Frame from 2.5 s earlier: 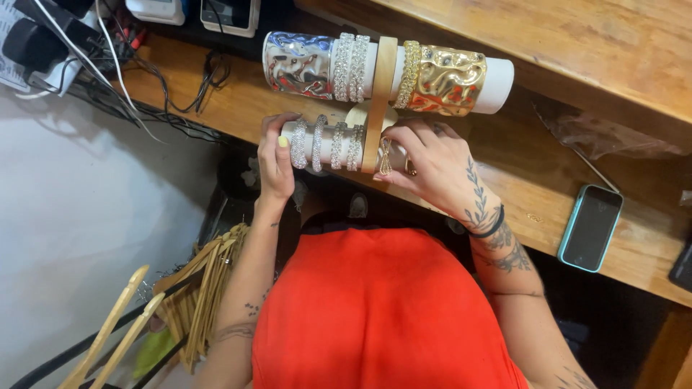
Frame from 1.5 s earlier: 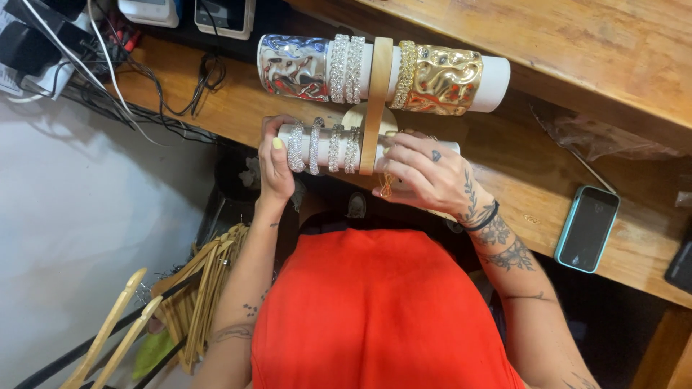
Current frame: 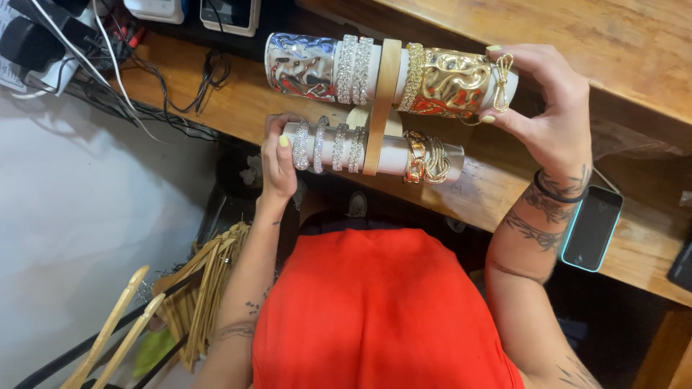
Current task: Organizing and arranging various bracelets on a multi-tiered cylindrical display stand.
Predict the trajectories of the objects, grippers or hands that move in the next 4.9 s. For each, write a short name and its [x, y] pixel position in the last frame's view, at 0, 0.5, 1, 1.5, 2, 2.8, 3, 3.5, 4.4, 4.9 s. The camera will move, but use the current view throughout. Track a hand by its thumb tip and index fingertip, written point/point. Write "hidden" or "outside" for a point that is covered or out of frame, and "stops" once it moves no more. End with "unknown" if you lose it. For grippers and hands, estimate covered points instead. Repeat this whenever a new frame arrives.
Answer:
gold chain-link bracelet: [415, 157] [415, 157] [415, 157] [407, 160] [402, 156] [399, 153] [399, 153] [399, 153] [398, 148] [395, 147]
right hand: [477, 112]/[495, 55] [472, 144]/[540, 50] [469, 188]/[500, 153] [396, 175]/[404, 150] [396, 169]/[395, 136] [413, 184]/[424, 141] [420, 181]/[438, 142] [419, 181]/[444, 128] [400, 166]/[391, 151] [392, 182]/[387, 167]

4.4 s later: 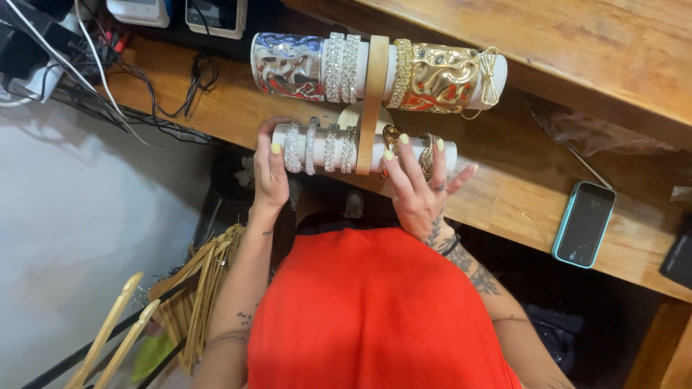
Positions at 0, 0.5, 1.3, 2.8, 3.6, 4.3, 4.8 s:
left hand: [271, 146]/[285, 119] [267, 137]/[285, 115] [269, 136]/[285, 113] [291, 142]/[283, 106] [314, 173]/[324, 126] [334, 170]/[341, 132] [340, 187]/[347, 134]
right hand: [393, 166]/[383, 152] [386, 182]/[381, 167] [415, 186]/[440, 138] [451, 174]/[461, 139] stops

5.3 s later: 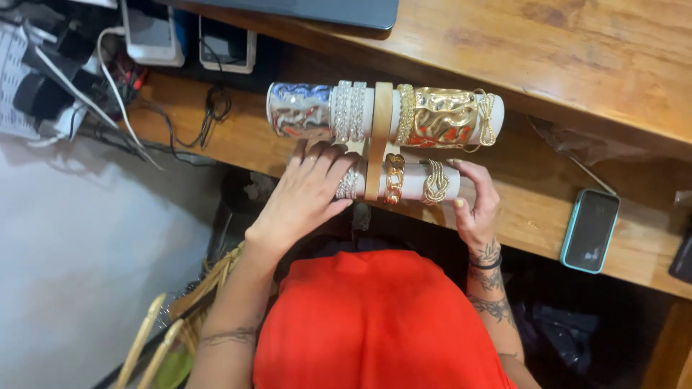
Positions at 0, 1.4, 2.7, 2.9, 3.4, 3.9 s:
two-tier bracelet display stand: [378, 140] [382, 135] [378, 138] [378, 138] [412, 144] [444, 150]
left hand: [347, 205]/[353, 160] [353, 198]/[360, 153] [292, 140]/[295, 146] [295, 140]/[293, 148] [271, 130]/[293, 137] [337, 191]/[357, 163]
right hand: [459, 201]/[459, 161] [450, 172]/[439, 147] [476, 156]/[440, 142] [474, 154]/[438, 140] [508, 170]/[470, 149] [524, 179]/[489, 162]

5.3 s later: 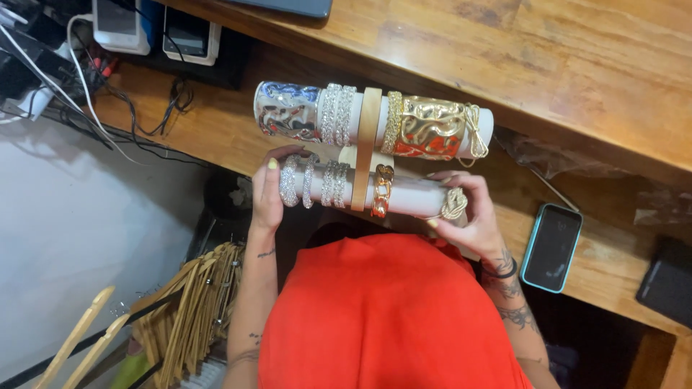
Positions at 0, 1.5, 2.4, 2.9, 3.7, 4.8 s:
gold bow bracelet: [474, 133] [474, 133] [474, 133] [474, 133] [474, 133] [548, 163]
gold knot bracelet: [454, 203] [471, 185] stops
gold chain-link bracelet: [382, 191] [383, 203] [479, 182] [439, 171] hidden [434, 164]
right hand: [429, 223]/[449, 185] [369, 216]/[377, 172] [458, 196]/[490, 162] [410, 174]/[439, 156] [456, 166]/[471, 153] [524, 188]/[549, 139]

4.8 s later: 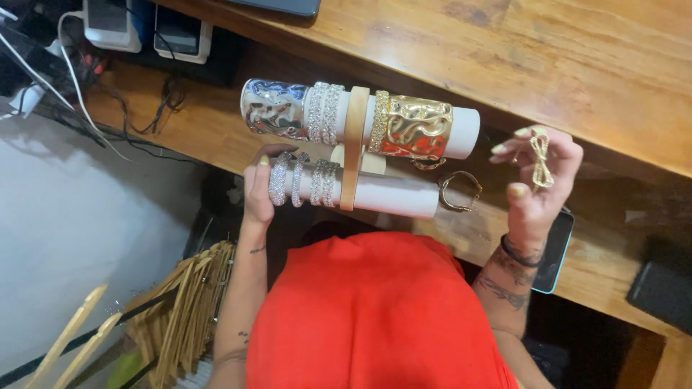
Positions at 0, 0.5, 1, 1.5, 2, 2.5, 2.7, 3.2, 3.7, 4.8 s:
gold bow bracelet: [540, 161] [484, 195] [458, 193] [456, 204] [459, 204] stops
wide hammered gold cuff: [417, 128] [417, 128] [417, 128] [417, 128] [417, 127] [513, 154] [550, 185] [445, 182] hidden hidden
gold rhinestone bracelet: [379, 121] [379, 121] [379, 121] [379, 121] [379, 121] [379, 121] [379, 121] [379, 121] [379, 121] [415, 133]
right hand: [515, 185]/[541, 137] [481, 203]/[497, 188] [448, 201]/[464, 181] [451, 216]/[470, 194] [390, 157]/[418, 108] [493, 167]/[541, 130] [498, 194]/[592, 157] [422, 210]/[454, 162] [440, 192]/[446, 150] [408, 142]/[409, 96]

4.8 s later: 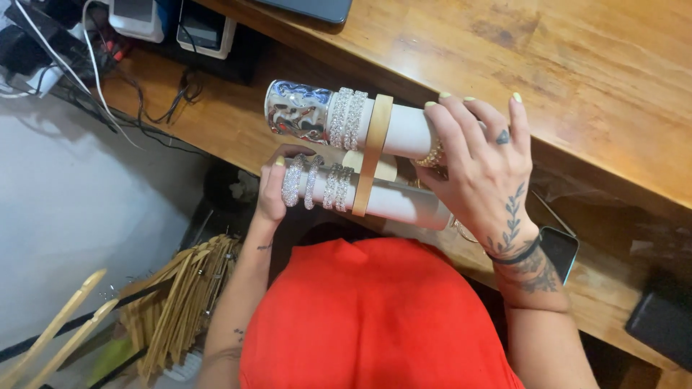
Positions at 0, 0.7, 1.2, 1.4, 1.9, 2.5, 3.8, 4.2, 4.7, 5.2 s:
gold rhinestone bracelet: [434, 146] [506, 165] [466, 227] [458, 224] [452, 210] hidden hidden hidden hidden hidden
wide hammered silver cuff: [298, 111] [298, 111] [298, 111] [298, 111] [298, 111] [262, 93] stops
silver rhinestone bracelet: [341, 118] [341, 118] [341, 118] [341, 118] [341, 118] [341, 118] [341, 128] [289, 113] [249, 134] [250, 127]
left hand: [284, 159]/[309, 153] [285, 158]/[312, 153] [282, 151]/[314, 149] [285, 151]/[314, 148] [265, 149]/[275, 119] [296, 99]/[283, 65] [335, 134]/[369, 90] [292, 119]/[310, 79] [270, 146]/[244, 113] [267, 133]/[242, 106]
right hand: [425, 154]/[433, 109] [478, 171]/[508, 130] [442, 235]/[474, 227] [433, 232]/[452, 223] [469, 243]/[486, 214] [435, 233]/[442, 208] [434, 232]/[442, 206] [435, 231]/[443, 205] [431, 236]/[442, 207] [431, 235]/[442, 206]

